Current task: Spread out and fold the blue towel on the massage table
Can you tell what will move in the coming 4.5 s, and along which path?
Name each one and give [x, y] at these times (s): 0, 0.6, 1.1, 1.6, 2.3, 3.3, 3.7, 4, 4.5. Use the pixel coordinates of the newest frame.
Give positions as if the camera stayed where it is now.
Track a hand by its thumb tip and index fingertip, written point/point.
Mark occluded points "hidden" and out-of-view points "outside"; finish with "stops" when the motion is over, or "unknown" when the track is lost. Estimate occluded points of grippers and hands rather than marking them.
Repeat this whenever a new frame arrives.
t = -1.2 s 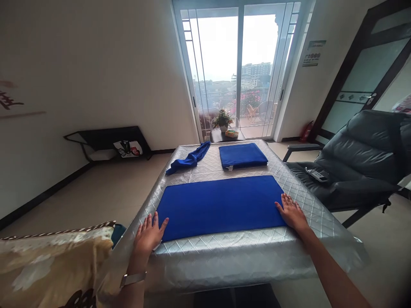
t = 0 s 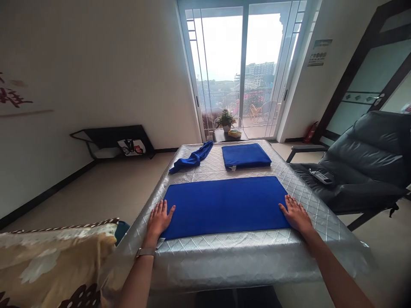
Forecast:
left hand: [173, 207]/[164, 201] [173, 208]/[165, 201] [173, 207]/[165, 201] [183, 201]/[173, 196] [209, 200]/[202, 192] [176, 202]/[168, 197] stops
right hand: [282, 206]/[286, 197] [225, 200]/[228, 191] [256, 195]/[260, 187] [274, 194]/[278, 186] [274, 194]/[278, 187] [265, 192]/[267, 185] [223, 190]/[225, 182] [230, 188]/[232, 181] [269, 184]/[273, 178]

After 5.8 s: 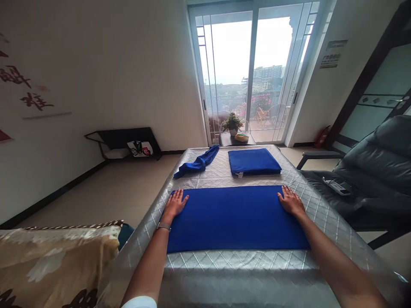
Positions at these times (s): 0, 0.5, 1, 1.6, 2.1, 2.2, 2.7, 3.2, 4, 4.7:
left hand: [187, 196]/[183, 190] [183, 196]/[178, 190] [183, 196]/[178, 190] [182, 196]/[179, 190] [183, 196]/[178, 190] [186, 194]/[180, 189] [237, 196]/[232, 188] [206, 195]/[201, 188] [185, 194]/[178, 189] [185, 194]/[178, 189]
right hand: [279, 194]/[283, 187] [280, 194]/[283, 186] [234, 196]/[235, 189] [258, 193]/[261, 186] [277, 192]/[282, 186] [277, 192]/[282, 186] [278, 192]/[282, 186] [278, 192]/[282, 186] [266, 191]/[268, 185] [239, 193]/[241, 186]

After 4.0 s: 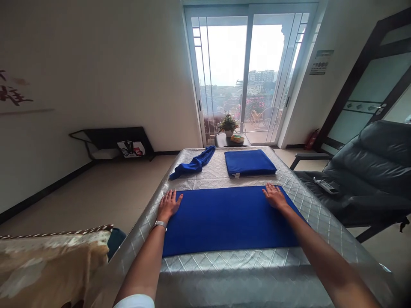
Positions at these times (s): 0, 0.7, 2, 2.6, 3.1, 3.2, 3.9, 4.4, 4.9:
left hand: [181, 195]/[174, 190] [181, 195]/[175, 190] [234, 200]/[229, 190] [192, 197]/[186, 190] [180, 197]/[173, 191] [180, 197]/[173, 191] [180, 197]/[173, 191] [179, 197]/[173, 190] [205, 201]/[203, 195]
right hand: [262, 191]/[264, 184] [236, 193]/[239, 186] [272, 191]/[275, 185] [272, 191]/[275, 185] [272, 190]/[275, 184] [270, 190]/[274, 184] [231, 203]/[234, 194] [275, 199]/[280, 192] [275, 199]/[280, 192]

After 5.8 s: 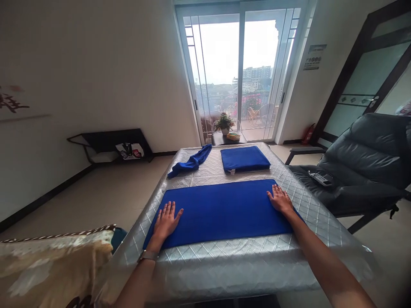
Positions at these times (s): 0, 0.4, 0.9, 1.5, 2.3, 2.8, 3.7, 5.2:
left hand: [182, 211]/[174, 202] [175, 211]/[167, 204] [175, 210]/[166, 204] [175, 210]/[166, 204] [174, 210]/[165, 204] [224, 214]/[219, 201] [169, 222]/[160, 213] [168, 222]/[162, 213]
right hand: [269, 193]/[274, 186] [269, 193]/[273, 186] [264, 194]/[267, 187] [223, 207]/[227, 196] [273, 201]/[279, 193] [273, 201]/[278, 193] [274, 201]/[279, 193] [280, 217]/[284, 206]

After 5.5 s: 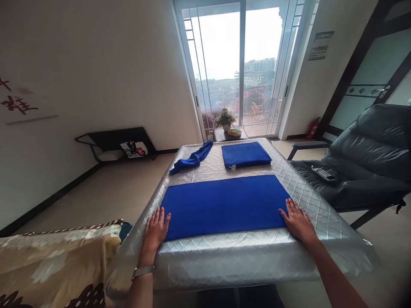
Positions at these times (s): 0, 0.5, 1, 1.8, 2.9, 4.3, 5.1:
left hand: [169, 215]/[162, 208] [227, 224]/[225, 208] [172, 224]/[167, 213] [173, 223]/[166, 213] [167, 222]/[162, 213] [173, 207]/[165, 200] [173, 206]/[165, 200]

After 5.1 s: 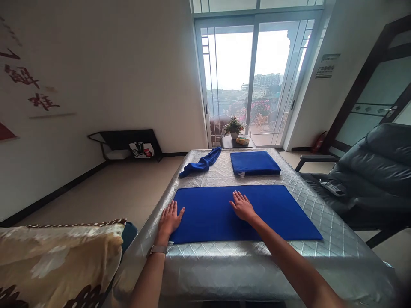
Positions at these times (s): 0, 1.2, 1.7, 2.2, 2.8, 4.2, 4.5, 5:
left hand: [183, 209]/[175, 202] [195, 202]/[184, 198] [236, 202]/[230, 194] [194, 199]/[189, 193] [185, 199]/[178, 193] [185, 198]/[177, 194] [213, 193]/[207, 187] [224, 194]/[219, 187]
right hand: [230, 202]/[233, 194] [281, 199]/[286, 193] [281, 200]/[286, 193] [282, 200]/[286, 193] [281, 200]/[283, 192] [275, 192]/[278, 186] stops

